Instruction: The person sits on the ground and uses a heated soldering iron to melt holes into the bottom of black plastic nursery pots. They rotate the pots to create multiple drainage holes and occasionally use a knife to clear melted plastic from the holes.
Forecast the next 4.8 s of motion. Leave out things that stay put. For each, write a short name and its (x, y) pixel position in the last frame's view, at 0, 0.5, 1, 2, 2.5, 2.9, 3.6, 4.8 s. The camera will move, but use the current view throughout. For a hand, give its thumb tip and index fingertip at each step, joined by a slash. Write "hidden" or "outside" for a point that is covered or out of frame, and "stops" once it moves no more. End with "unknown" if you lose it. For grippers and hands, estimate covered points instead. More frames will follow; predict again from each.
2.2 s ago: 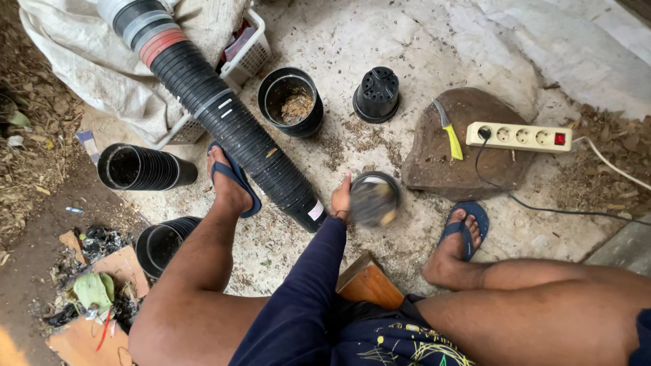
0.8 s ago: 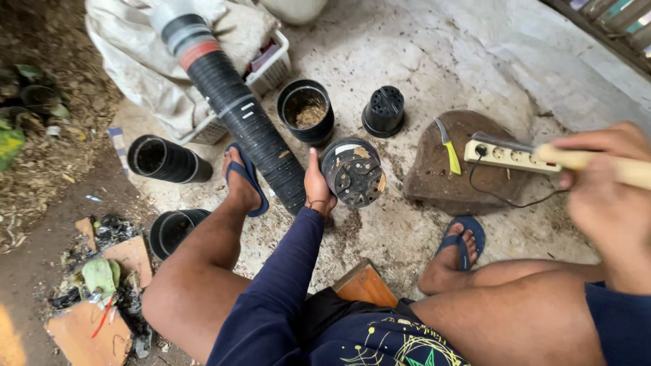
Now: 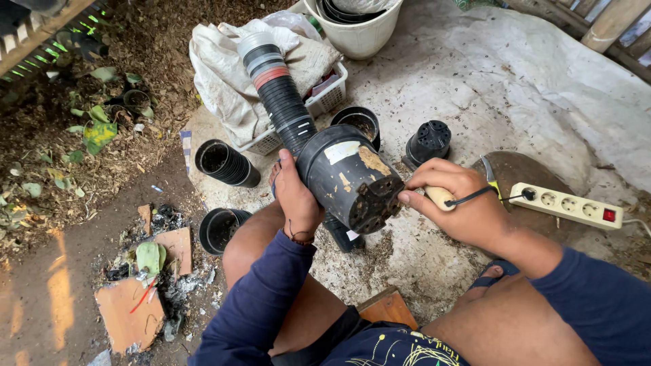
black plastic nursery pot: (350, 178) (333, 176) (350, 180) (346, 174) (347, 174) (346, 172) (353, 173) (361, 178)
soldering iron with wooden handle: (432, 193) (421, 174) (412, 168) (397, 165) (392, 157) (390, 156) (392, 142) (408, 163)
left hand: (280, 154)/(307, 153) (267, 155)/(299, 151) (290, 154)/(325, 152) (278, 149)/(312, 145) (279, 149)/(311, 146) (279, 150)/(312, 147) (285, 152)/(316, 160) (309, 166)/(315, 187)
right hand: (404, 200)/(410, 191) (403, 194)/(408, 189) (391, 193)/(396, 179) (389, 194)/(391, 172) (385, 199)/(391, 170) (387, 190)/(391, 170) (376, 187)/(392, 156) (397, 205)/(395, 180)

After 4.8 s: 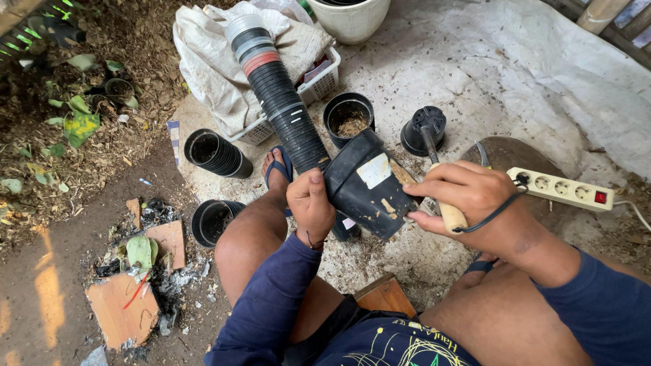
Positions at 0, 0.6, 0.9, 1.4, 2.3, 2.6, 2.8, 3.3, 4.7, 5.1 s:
black plastic nursery pot: (370, 184) (321, 157) (303, 157) (296, 156) (300, 168) (326, 175) (336, 190) (370, 237) (379, 252) (380, 245)
soldering iron with wooden handle: (445, 198) (583, 125) outside (515, 196) (487, 228) (481, 229) stops
knife with yellow-green handle: (483, 158) (483, 158) (483, 158) (483, 158) (483, 158) (483, 158) (501, 178) (448, 182) (390, 236) (391, 223)
left hand: (315, 173)/(320, 194) (260, 142)/(272, 173) (236, 136)/(267, 136) (231, 139)/(260, 126) (258, 177)/(258, 183) (300, 184)/(301, 184) (324, 208)/(316, 201) (369, 257)/(362, 233) (393, 278)/(376, 254) (390, 273)/(376, 250)
right hand: (412, 217)/(410, 189) (608, 123)/(583, 123) outside (529, 192)/(523, 193) (520, 238)/(491, 247) (493, 195)/(500, 195) (499, 193)/(504, 196) (475, 199)/(475, 195) (412, 265)/(415, 267) (407, 261)/(411, 261)

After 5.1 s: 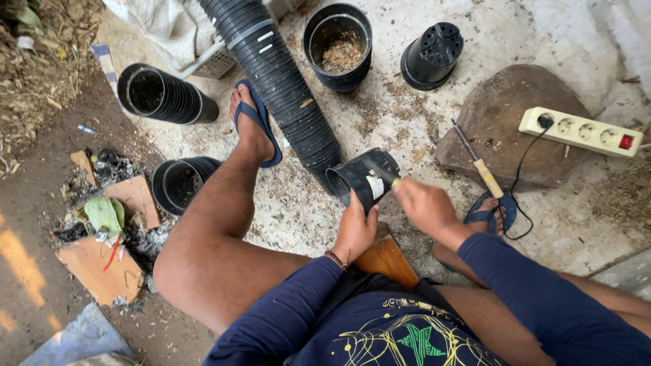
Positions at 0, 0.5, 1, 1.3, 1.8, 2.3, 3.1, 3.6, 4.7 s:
black plastic nursery pot: (364, 178) (368, 169) (361, 161) (358, 161) (355, 159) (365, 162) (366, 171) (363, 166) (345, 146)
knife with yellow-green handle: (394, 182) (408, 155) (411, 161) (419, 153) (419, 159) (416, 147) (429, 160) (387, 195) (391, 175)
left hand: (375, 207)/(360, 184) (376, 208)/(377, 185) (364, 179)/(366, 175) (367, 185)/(366, 179) (366, 188)/(365, 178) (374, 202)/(379, 183) (331, 157)/(344, 149) (323, 146)/(340, 140) (300, 132)/(315, 125)
right hand: (394, 195)/(397, 194) (398, 166)/(399, 166) (398, 174)/(400, 160) (407, 166)/(408, 167) (408, 162)/(408, 162) (399, 158)/(399, 151) (406, 169)/(402, 152) (387, 201)/(378, 175) (423, 186)/(397, 164)

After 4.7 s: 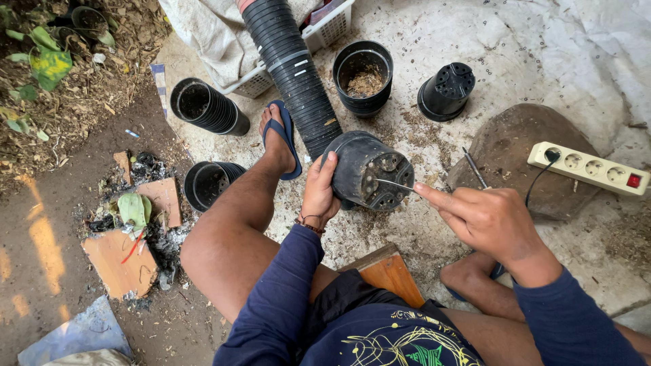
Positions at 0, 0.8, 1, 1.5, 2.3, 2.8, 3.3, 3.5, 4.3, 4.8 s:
black plastic nursery pot: (368, 171) (371, 174) (373, 175) (369, 172) (351, 163) (345, 158) (345, 159) (345, 159) (345, 161) (342, 165)
knife with yellow-green handle: (413, 189) (416, 195) (417, 196) (425, 207) (421, 199) (423, 202) (432, 194) (426, 195) (420, 216) (442, 200)
left hand: (329, 154)/(343, 150) (334, 155)/(349, 152) (335, 154)/(350, 153) (329, 153)/(345, 151) (309, 149)/(322, 142) (301, 148)/(316, 142) (301, 149)/(315, 142) (303, 151)/(315, 144) (314, 159)/(318, 154) (297, 154)/(311, 144)
right hand: (440, 210)/(418, 187) (428, 206)/(412, 186) (428, 208)/(411, 189) (442, 210)/(423, 193) (445, 219)/(426, 196) (438, 217)/(425, 193) (447, 210)/(431, 187) (439, 213)/(427, 190) (429, 219)/(412, 206) (446, 214)/(436, 184)

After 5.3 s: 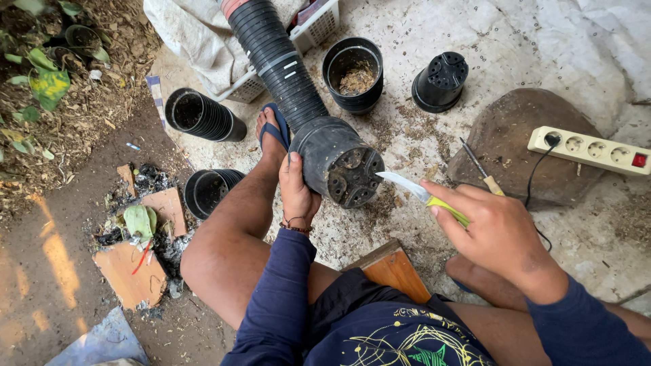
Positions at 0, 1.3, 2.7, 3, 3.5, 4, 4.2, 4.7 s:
black plastic nursery pot: (337, 163) (350, 173) (364, 196) (365, 196) (365, 195) (364, 194) (364, 193) (361, 184)
knife with yellow-green handle: (429, 198) (422, 193) (432, 209) (437, 215) (444, 212) (450, 207) (451, 186) (446, 186)
left hand: (292, 154)/(307, 147) (307, 154)/(324, 147) (336, 160)/(354, 163) (337, 159)/(353, 163) (339, 158)/(355, 162) (338, 159)/(354, 160) (337, 157)/(353, 159) (330, 153)/(346, 154)
right hand: (436, 211)/(422, 183) (426, 203)/(416, 178) (446, 218)/(420, 197) (448, 222)/(424, 199) (456, 222)/(430, 198) (461, 218)/(433, 193) (460, 203)/(440, 181) (455, 199)/(446, 163)

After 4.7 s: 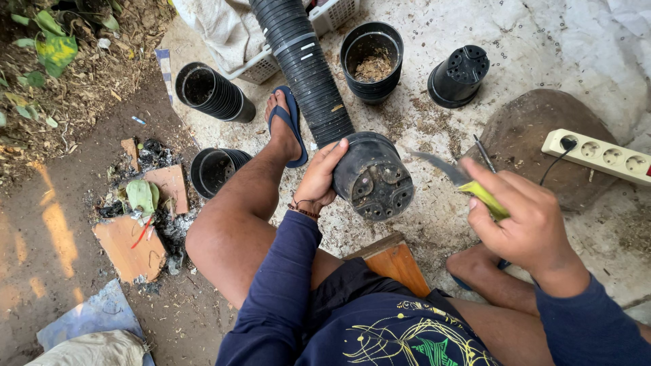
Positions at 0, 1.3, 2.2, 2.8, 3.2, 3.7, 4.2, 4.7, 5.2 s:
black plastic nursery pot: (371, 176) (371, 166) (373, 166) (374, 167) (366, 156) (362, 149) (361, 144) (381, 156) (401, 161)
knife with yellow-green handle: (464, 183) (430, 196) (430, 197) (431, 203) (436, 192) (426, 210) (481, 160) (426, 199) (491, 177)
left hand: (342, 142)/(359, 144) (338, 139)/(353, 137) (339, 137)/(354, 138) (340, 137)/(354, 138) (330, 135)/(342, 131) (342, 156)/(334, 146) (353, 153)/(343, 143) (383, 164)/(375, 156) (365, 148)/(380, 146)
right hand: (472, 197)/(467, 159) (442, 207)/(427, 190) (442, 204)/(428, 189) (444, 207)/(428, 188) (450, 203)/(435, 181) (432, 215)/(420, 212) (483, 175)/(472, 157) (433, 201)/(432, 190) (478, 190)/(478, 180)

